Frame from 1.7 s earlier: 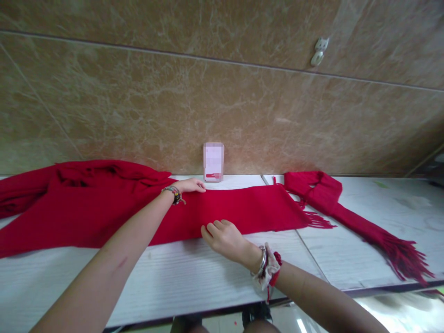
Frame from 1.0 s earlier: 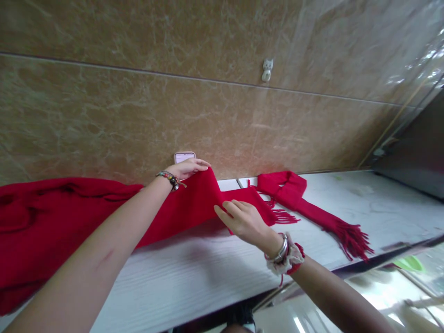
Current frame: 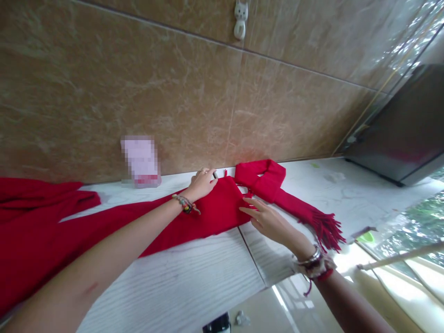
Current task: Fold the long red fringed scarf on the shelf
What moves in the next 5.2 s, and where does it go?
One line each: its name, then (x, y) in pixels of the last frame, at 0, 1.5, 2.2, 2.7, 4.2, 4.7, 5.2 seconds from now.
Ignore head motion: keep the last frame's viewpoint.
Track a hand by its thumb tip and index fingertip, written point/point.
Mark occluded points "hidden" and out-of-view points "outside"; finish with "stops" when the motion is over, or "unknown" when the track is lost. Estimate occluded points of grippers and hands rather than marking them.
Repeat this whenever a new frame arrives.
long red fringed scarf: (154, 225) (119, 235) (89, 245) (87, 243) (89, 243) (86, 239) (92, 228)
left hand: (216, 181)/(217, 172) (200, 206)/(194, 192) (168, 229)/(164, 210) (161, 225)/(155, 209) (156, 223)/(150, 209) (148, 222)/(147, 208) (126, 263)/(143, 241)
right hand: (251, 218)/(239, 210) (215, 195)/(213, 186) (192, 211)/(190, 198) (197, 210)/(194, 199) (167, 193)/(167, 190) (160, 221)/(158, 208) (165, 224)/(165, 222)

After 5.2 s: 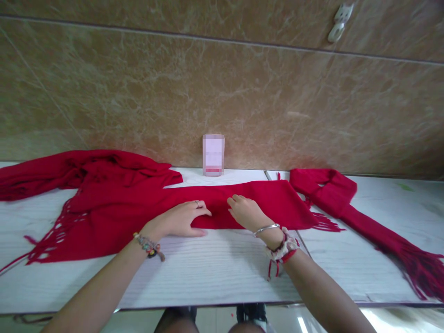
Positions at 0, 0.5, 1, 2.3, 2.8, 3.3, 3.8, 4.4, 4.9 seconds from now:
long red fringed scarf: (184, 197) (180, 193) (179, 192) (185, 199) (194, 200) (195, 200) (193, 200) (190, 194) (187, 193)
left hand: (204, 229)/(212, 217) (196, 207)/(209, 202) (198, 212)/(204, 204) (176, 198)/(190, 192) (180, 202)/(190, 206) (190, 211)/(189, 211) (184, 207)/(190, 203) (189, 215)/(196, 210) (192, 214)/(200, 209)
right hand: (229, 208)/(227, 207) (226, 221)/(221, 213) (229, 212)/(224, 207) (223, 207)/(223, 208) (223, 210)/(221, 208) (223, 210)/(222, 209) (223, 206)/(226, 206) (212, 212)/(210, 211) (213, 211)/(210, 205)

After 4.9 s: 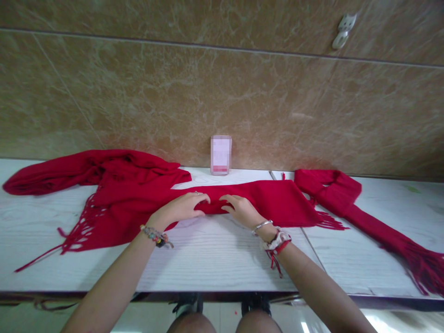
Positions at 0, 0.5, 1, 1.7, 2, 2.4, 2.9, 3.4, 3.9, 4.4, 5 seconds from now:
long red fringed scarf: (198, 191) (197, 190) (193, 193) (191, 206) (188, 208) (189, 209) (190, 207) (191, 207) (188, 206) (192, 203) (197, 207)
left hand: (203, 210)/(210, 205) (206, 210)/(206, 209) (208, 215)/(210, 213) (207, 226)/(217, 220) (210, 228)/(219, 219) (209, 229)/(219, 220) (209, 231)/(217, 227) (210, 228)/(222, 221) (211, 229)/(223, 222) (206, 228)/(221, 221) (193, 204)/(198, 206)
right hand: (222, 207)/(219, 202) (224, 207)/(222, 208) (224, 212)/(222, 211) (234, 223)/(229, 225) (231, 194)/(228, 196) (213, 190)/(211, 187) (213, 190)/(211, 185) (219, 189)/(216, 187) (220, 195)/(214, 187) (221, 206)/(221, 192) (213, 222)/(208, 213)

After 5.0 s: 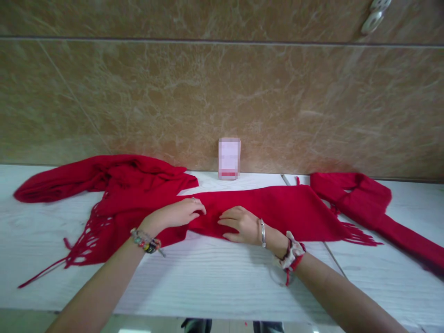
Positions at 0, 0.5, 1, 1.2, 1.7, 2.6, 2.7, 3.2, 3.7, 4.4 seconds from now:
long red fringed scarf: (205, 216) (202, 213) (199, 213) (204, 211) (213, 210) (212, 210) (212, 210) (211, 212) (209, 215) (210, 216)
left hand: (200, 214)/(206, 216) (174, 222)/(194, 214) (123, 214)/(140, 207) (109, 167)/(123, 165) (166, 201)/(172, 189) (119, 208)/(130, 209) (93, 196)/(107, 196) (62, 211)/(72, 212) (61, 246)/(78, 249) (159, 197)/(165, 193)
right hand: (222, 234)/(217, 223) (221, 235)/(216, 237) (223, 231)/(219, 235) (224, 232)/(221, 235) (225, 232)/(222, 234) (223, 231)/(223, 233) (222, 230)/(222, 232) (224, 232)/(224, 234) (224, 238)/(219, 239) (225, 242)/(216, 237)

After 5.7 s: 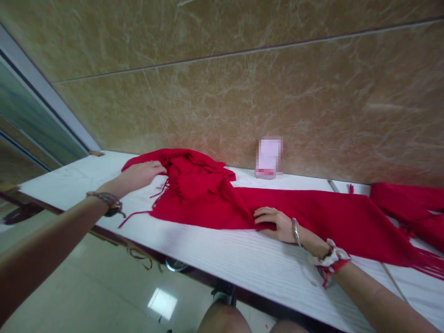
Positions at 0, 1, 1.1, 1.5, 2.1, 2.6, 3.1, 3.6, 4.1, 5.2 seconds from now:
long red fringed scarf: (246, 207) (246, 207) (246, 207) (245, 208) (244, 209) (244, 210) (245, 210) (245, 212) (244, 212) (257, 215)
left hand: (157, 171)/(167, 172) (171, 180)/(180, 179) (185, 202)/(193, 196) (190, 218)/(197, 218) (189, 210)/(202, 212) (188, 212)/(194, 212) (185, 206)/(188, 209) (181, 217)/(185, 224) (178, 220)/(182, 226) (248, 217)/(255, 203)
right hand: (259, 231)/(252, 228) (258, 230)/(251, 228) (259, 230)/(250, 228) (260, 229)/(252, 228) (255, 234)/(249, 229) (260, 226)/(255, 231) (262, 219)/(261, 222) (259, 234)/(259, 238) (259, 240)/(259, 242) (278, 245)/(283, 239)

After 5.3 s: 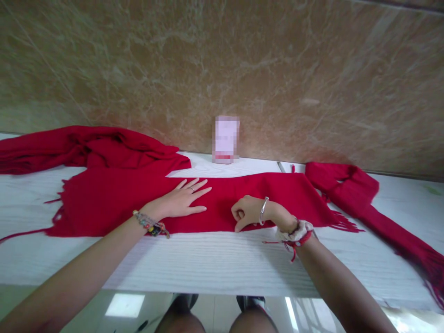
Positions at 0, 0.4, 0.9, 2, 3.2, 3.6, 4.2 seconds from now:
long red fringed scarf: (212, 204) (209, 202) (206, 205) (205, 203) (198, 202) stops
left hand: (205, 208)/(210, 189) (206, 209)/(206, 185) (200, 199)/(191, 179) (197, 198)/(195, 180) (93, 167)/(85, 173) unknown
right hand: (236, 233)/(241, 225) (218, 191)/(218, 179) (213, 191)/(217, 178) (204, 199)/(207, 185) unknown

